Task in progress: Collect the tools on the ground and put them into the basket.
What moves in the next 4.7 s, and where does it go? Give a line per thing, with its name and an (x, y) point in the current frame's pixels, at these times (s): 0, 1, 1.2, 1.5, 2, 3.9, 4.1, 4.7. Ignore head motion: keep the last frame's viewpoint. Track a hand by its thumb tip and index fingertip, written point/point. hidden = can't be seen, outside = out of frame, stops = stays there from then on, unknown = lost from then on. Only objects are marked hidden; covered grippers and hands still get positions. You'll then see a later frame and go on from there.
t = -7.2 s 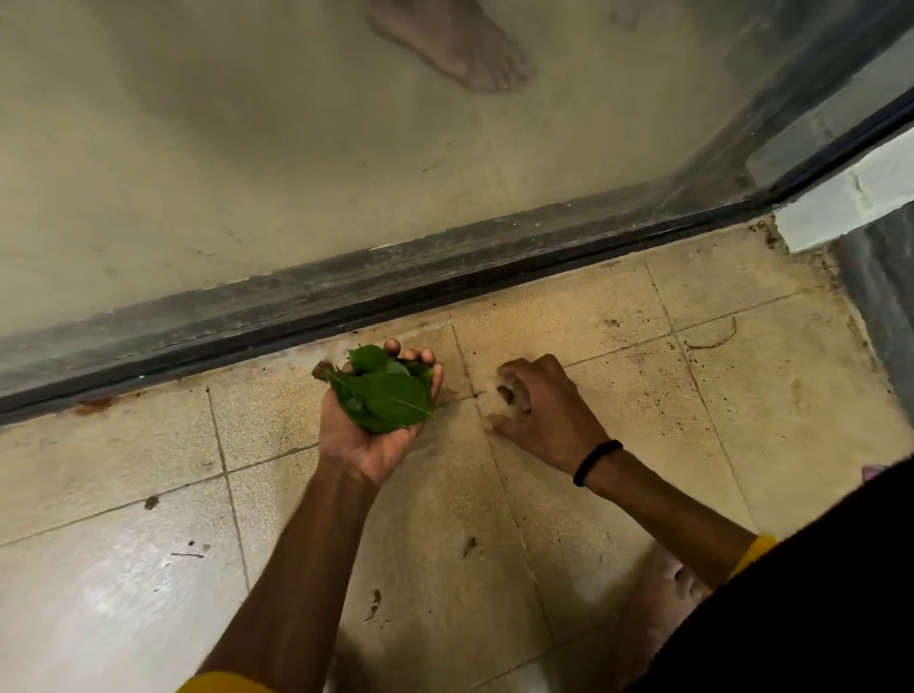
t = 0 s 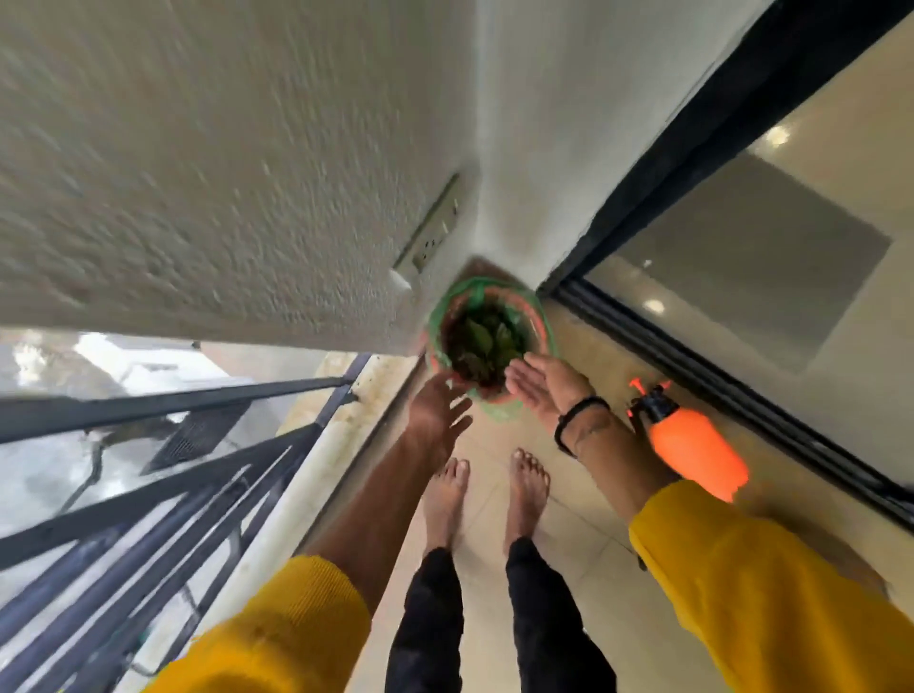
left hand: (452, 396)/(469, 390) outside outside outside outside outside outside outside
right hand: (526, 365)/(518, 369) outside outside outside outside unknown

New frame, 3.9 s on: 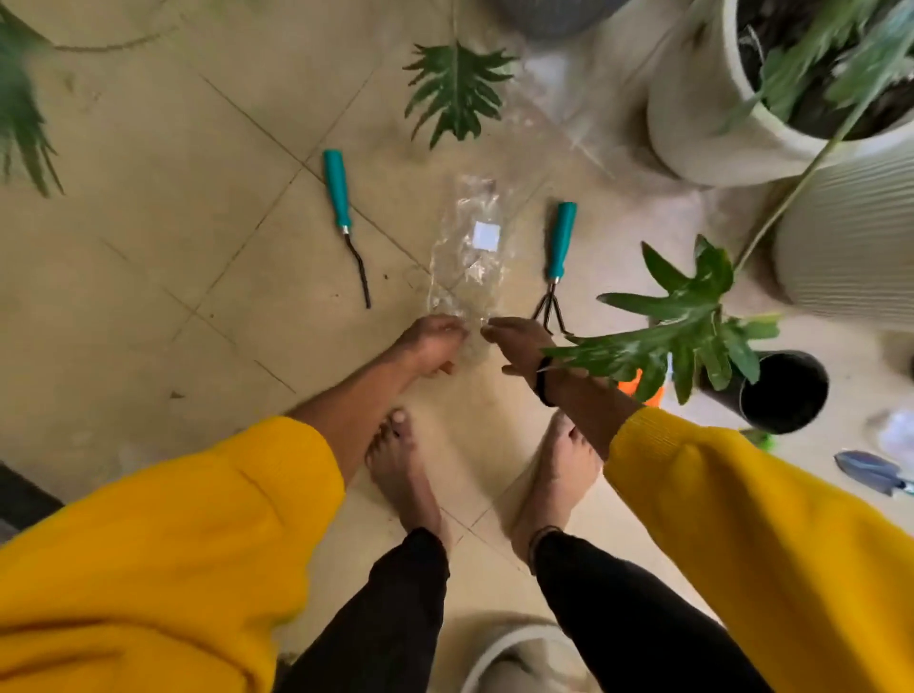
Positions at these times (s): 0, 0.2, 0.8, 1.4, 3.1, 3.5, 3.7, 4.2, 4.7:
clear plastic wrapper with white label: (471, 254) (472, 299) (639, 618) (833, 478) outside hidden outside outside outside
clear plastic wrapper with white label: (898, 433) (898, 433) (898, 433) (898, 433) hidden hidden hidden outside outside
left hand: (466, 332)/(469, 330) (444, 360)/(443, 358) (743, 641)/(675, 611) outside unknown

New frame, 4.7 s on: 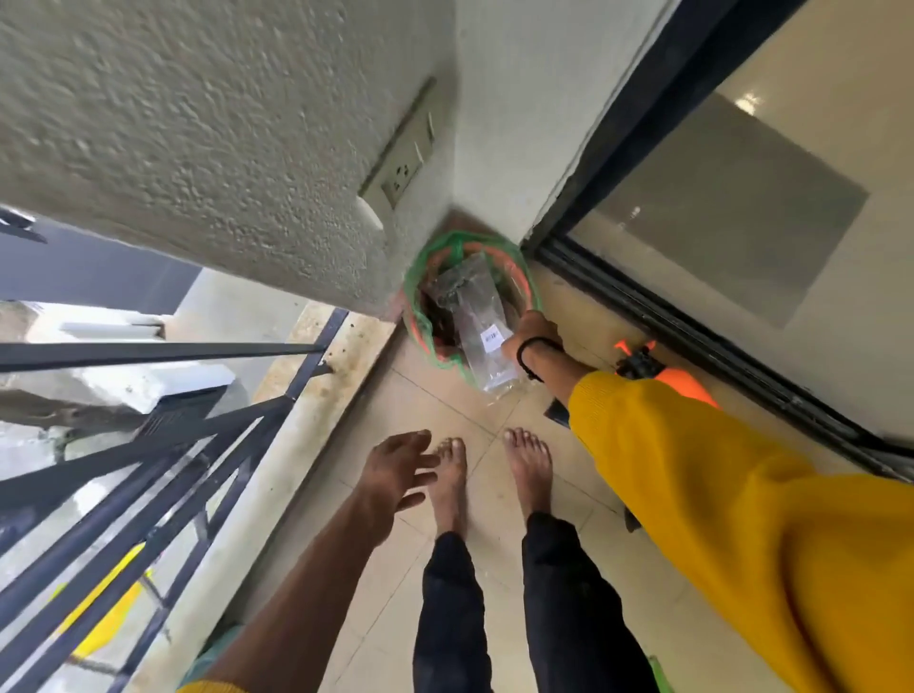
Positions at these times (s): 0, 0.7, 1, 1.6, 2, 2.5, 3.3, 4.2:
left hand: (423, 436)/(431, 442) (410, 412)/(419, 424) (444, 411)/(461, 429) outside outside outside outside outside
right hand: (506, 345)/(522, 326) (506, 324)/(529, 309) (618, 414)/(609, 428) outside outside outside outside outside

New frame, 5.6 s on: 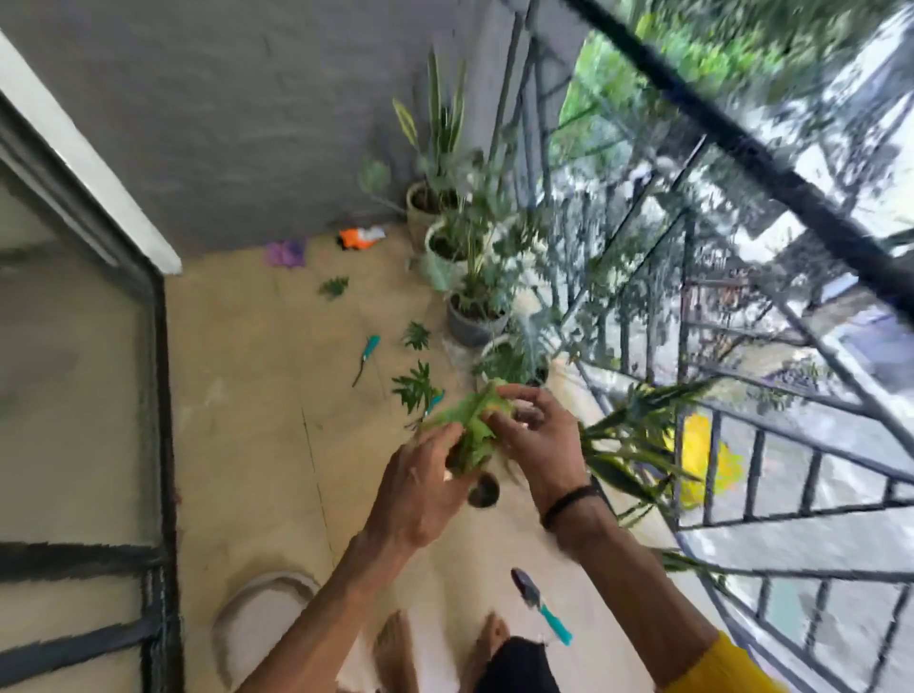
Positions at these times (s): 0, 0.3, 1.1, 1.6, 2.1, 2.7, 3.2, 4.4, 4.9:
green cloth: (468, 426) (496, 409) (463, 212) (461, 435) (512, 388) (522, 239) (534, 158) (562, 141) (454, 196)
left hand: (499, 457)/(476, 445) (515, 382)/(512, 389) unknown
right hand: (487, 411)/(501, 395) (498, 363)/(505, 331) outside (544, 443)/(518, 376) (674, 316)/(668, 317) (698, 183)/(694, 167) (729, 108)/(737, 82) (798, 15)/outside (758, 71)/(770, 65)

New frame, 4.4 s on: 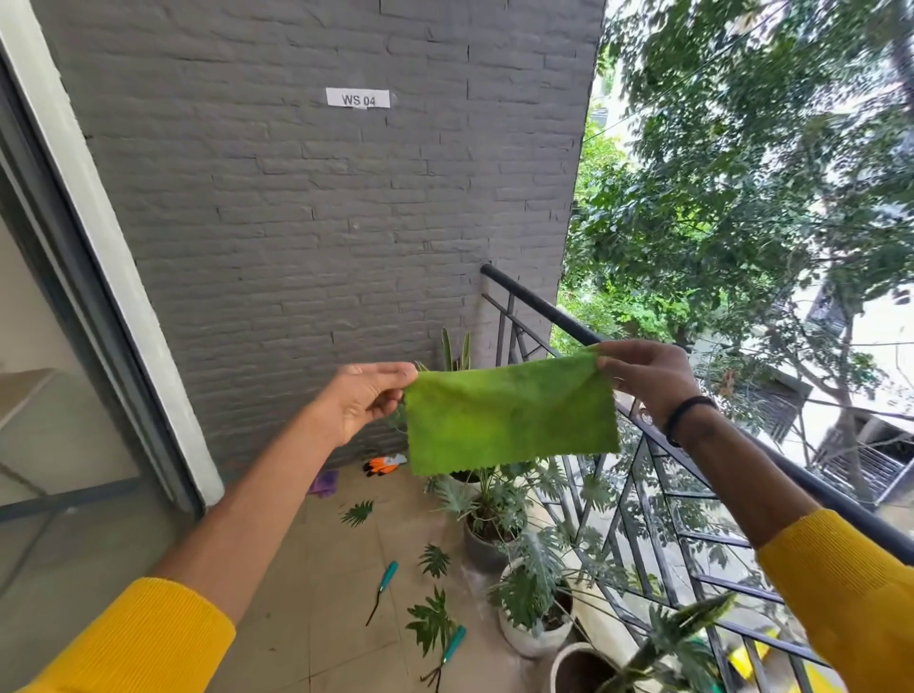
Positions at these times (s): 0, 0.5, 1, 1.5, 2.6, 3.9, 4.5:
green cloth: (511, 414) (450, 448) (359, 504) (403, 499) (452, 483) (447, 460) (476, 462)
left hand: (415, 381)/(413, 372) (389, 388)/(384, 386) (390, 443)/(396, 436) (393, 404)/(399, 395) (431, 444)/(422, 446) (439, 481)/(439, 453) (445, 485)/(446, 453)
right hand: (600, 367)/(603, 352) (596, 386)/(602, 383) (431, 486)/(424, 445) (435, 494)/(438, 481) (446, 448)/(454, 444) (472, 405)/(464, 394) (511, 473)/(500, 438)

